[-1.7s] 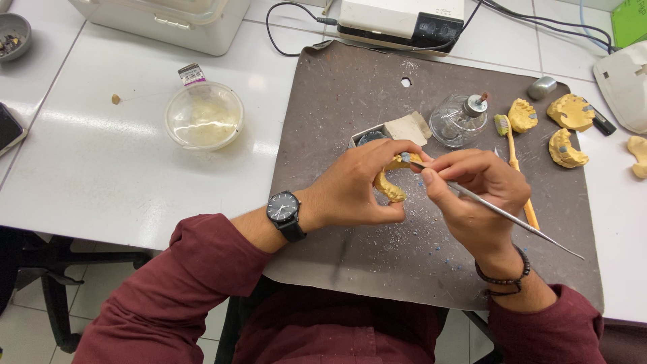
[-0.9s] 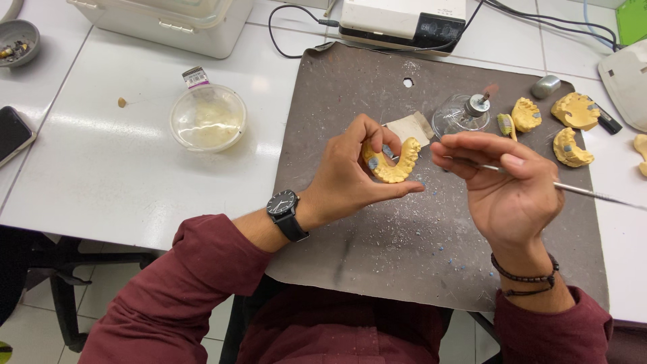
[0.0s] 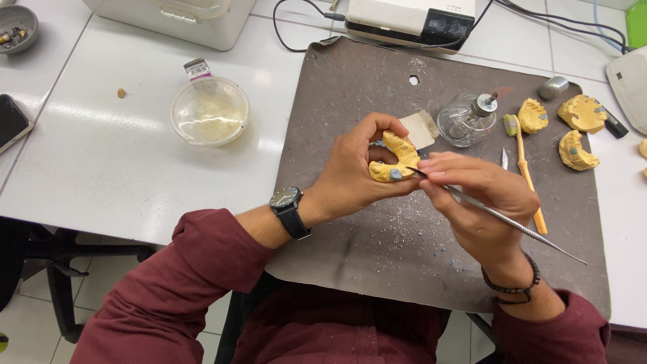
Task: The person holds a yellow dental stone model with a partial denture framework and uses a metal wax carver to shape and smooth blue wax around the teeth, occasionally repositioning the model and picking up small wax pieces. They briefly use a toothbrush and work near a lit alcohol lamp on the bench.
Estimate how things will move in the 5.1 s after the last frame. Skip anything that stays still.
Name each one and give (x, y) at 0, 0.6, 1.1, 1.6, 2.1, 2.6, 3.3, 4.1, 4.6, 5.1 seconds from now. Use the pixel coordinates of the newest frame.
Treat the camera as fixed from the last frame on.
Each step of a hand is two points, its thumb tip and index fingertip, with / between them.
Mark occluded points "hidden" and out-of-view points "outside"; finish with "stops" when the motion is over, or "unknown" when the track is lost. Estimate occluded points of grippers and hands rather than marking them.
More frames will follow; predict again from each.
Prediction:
yellow dental arch model with blue wax: (397, 160) (396, 167) (397, 167) (396, 168) (396, 169) (396, 170) (396, 174) (395, 177) stops
metal wax carver: (496, 214) (492, 232) (492, 233) (496, 222) (496, 222) (498, 222) (501, 234) (503, 237) (506, 228) (505, 229)
left hand: (419, 182)/(404, 131) (417, 188)/(407, 139) (416, 190)/(406, 138) (415, 193)/(408, 140) (414, 192)/(409, 143) (414, 194)/(409, 144) (416, 199)/(421, 147) (415, 203)/(418, 158) (421, 203)/(407, 182) (419, 202)/(406, 185)
right hand: (425, 184)/(434, 175) (416, 190)/(427, 192) (414, 192)/(426, 193) (414, 192)/(425, 193) (415, 194)/(425, 194) (416, 195)/(427, 194) (418, 197)/(430, 199) (418, 203)/(430, 205) (428, 192)/(446, 193) (427, 192)/(442, 194)

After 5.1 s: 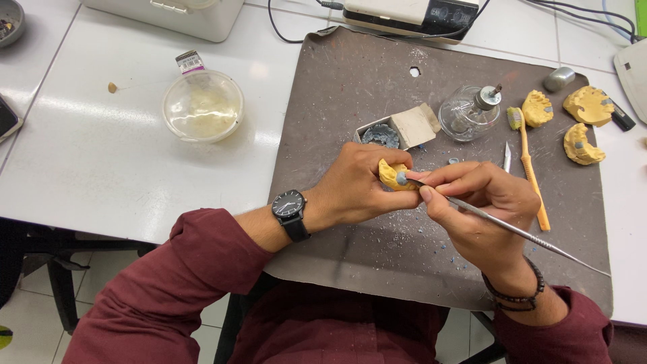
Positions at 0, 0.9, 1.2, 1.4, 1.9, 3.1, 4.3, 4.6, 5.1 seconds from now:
yellow dental arch model with blue wax: (396, 176) (395, 176) (394, 176) (394, 176) (393, 177) (393, 178) (393, 169) (394, 174) (390, 161)
metal wax carver: (508, 225) (506, 227) (505, 227) (505, 228) (504, 228) (502, 230) (551, 205) (469, 215) (519, 208)
left hand: (420, 198)/(406, 180) (420, 200)/(412, 173) (420, 199)/(410, 174) (419, 199)/(411, 174) (419, 200)/(414, 169) (417, 201)/(414, 169) (393, 183)/(398, 161) (410, 200)/(416, 164) (414, 184)/(391, 159)
right hand: (427, 187)/(444, 190) (426, 189)/(442, 190) (424, 191)/(438, 195) (423, 190)/(440, 196) (422, 191)/(436, 195) (422, 192)/(435, 194) (524, 155)/(473, 147) (411, 177)/(419, 156) (480, 160)/(439, 162)

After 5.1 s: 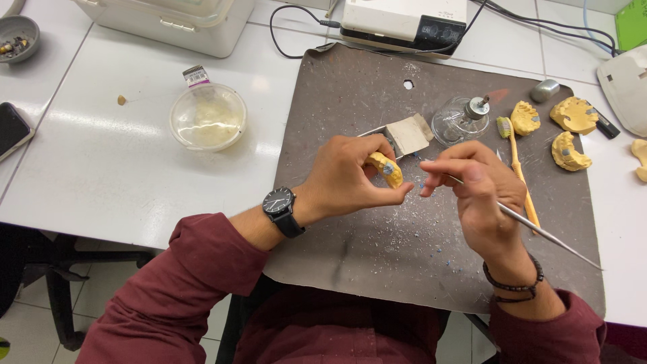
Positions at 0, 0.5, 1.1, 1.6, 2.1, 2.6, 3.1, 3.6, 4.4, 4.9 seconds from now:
yellow dental arch model with blue wax: (386, 169) (394, 181) (392, 185) (391, 184) (390, 183) (391, 183) (392, 179) stops
metal wax carver: (510, 211) (496, 221) (491, 233) (490, 231) (491, 232) (489, 233) (492, 213) (481, 237) (484, 229) (490, 220)
left hand: (410, 190)/(387, 166) (410, 197)/(398, 175) (409, 203)/(396, 179) (410, 204)/(394, 179) (410, 203)/(394, 180) (413, 201)/(397, 178) (409, 196)/(394, 174) (413, 194)/(394, 172) stops
right hand: (472, 166)/(433, 169) (421, 189)/(423, 178) (412, 194)/(426, 192) (412, 195)/(424, 194) (412, 196)/(424, 194) (413, 195)/(425, 193) (420, 180)/(431, 177) (409, 188)/(423, 188) (413, 187)/(426, 186) (415, 185)/(427, 185)

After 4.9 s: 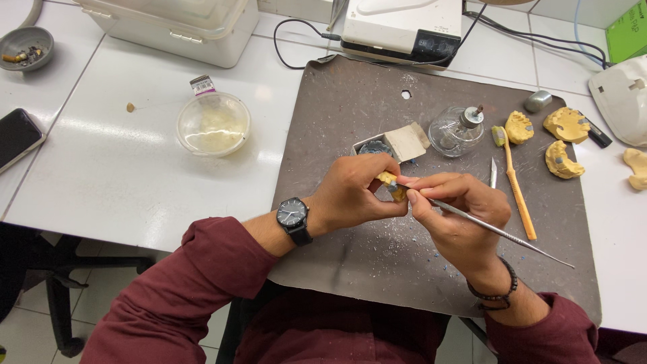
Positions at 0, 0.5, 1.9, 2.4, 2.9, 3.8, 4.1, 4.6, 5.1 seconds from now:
metal wax carver: (486, 225) (484, 228) (482, 233) (477, 238) (522, 217) (481, 224) (481, 223) (478, 226) (470, 226)
left hand: (413, 203)/(395, 180) (411, 203)/(394, 181) (415, 198)/(402, 177) (414, 197)/(403, 177) (424, 200)/(407, 175) (416, 188)/(412, 170) (417, 190)/(412, 171) (414, 188)/(410, 171) (410, 188)/(407, 169)
right hand: (413, 192)/(424, 191) (411, 193)/(422, 193) (412, 192)/(425, 191) (410, 193)/(422, 192) (459, 167)/(472, 171) (415, 183)/(426, 179) (417, 182)/(428, 178) (413, 186)/(424, 181) (408, 187)/(418, 182)

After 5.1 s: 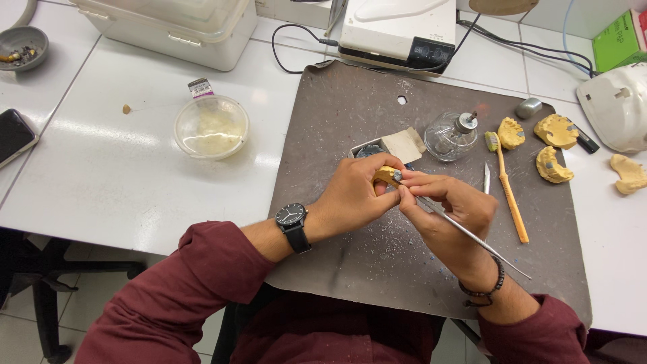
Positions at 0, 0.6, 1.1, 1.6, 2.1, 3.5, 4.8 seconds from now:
yellow dental arch model with blue wax: (388, 176) (398, 177) (391, 190) stops
metal wax carver: (465, 230) (496, 204) (481, 213) (478, 214) (477, 219) stops
left hand: (406, 191)/(403, 173) (415, 216)/(422, 156) (412, 219)/(405, 185) (412, 220)/(400, 190) (411, 219)/(400, 188) (411, 219)/(407, 182) (410, 217)/(406, 181)
right hand: (404, 191)/(414, 186) (435, 167)/(444, 165) (416, 180)/(427, 181) (412, 182)/(422, 184) stops

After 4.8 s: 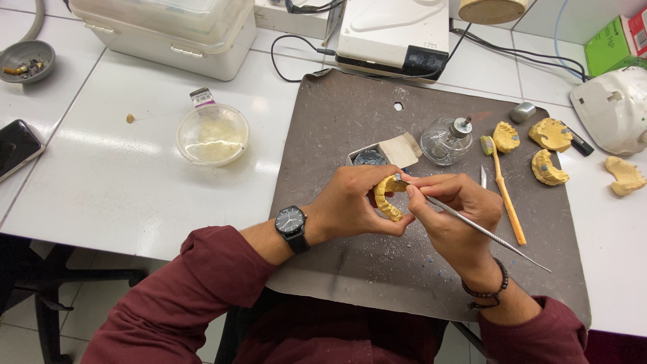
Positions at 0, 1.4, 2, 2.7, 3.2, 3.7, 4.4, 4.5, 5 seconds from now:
yellow dental arch model with blue wax: (386, 195) (382, 202) (383, 198) (381, 200) (383, 194) (385, 191) (370, 166) stops
metal wax carver: (476, 225) (474, 227) (476, 229) (470, 231) (477, 229) (464, 239) (450, 208) stops
orange toothbrush: (503, 189) (503, 189) (503, 189) (503, 189) (503, 189) (503, 189) (503, 189) (502, 190) (546, 145)
left hand: (409, 221)/(404, 185) (400, 229)/(399, 182) (401, 224)/(405, 173) (399, 225)/(402, 176) (397, 217)/(407, 167) (396, 214)/(407, 175) (390, 184)/(382, 143) (389, 182)/(381, 142) (396, 186)/(388, 149)
right hand: (411, 190)/(420, 189) (410, 196)/(418, 197) (414, 191)/(422, 194) (406, 195)/(414, 195) (415, 189)/(425, 189) (427, 200)/(408, 183) (470, 185)/(473, 170) (493, 179)/(502, 172) (533, 142)/(541, 135)

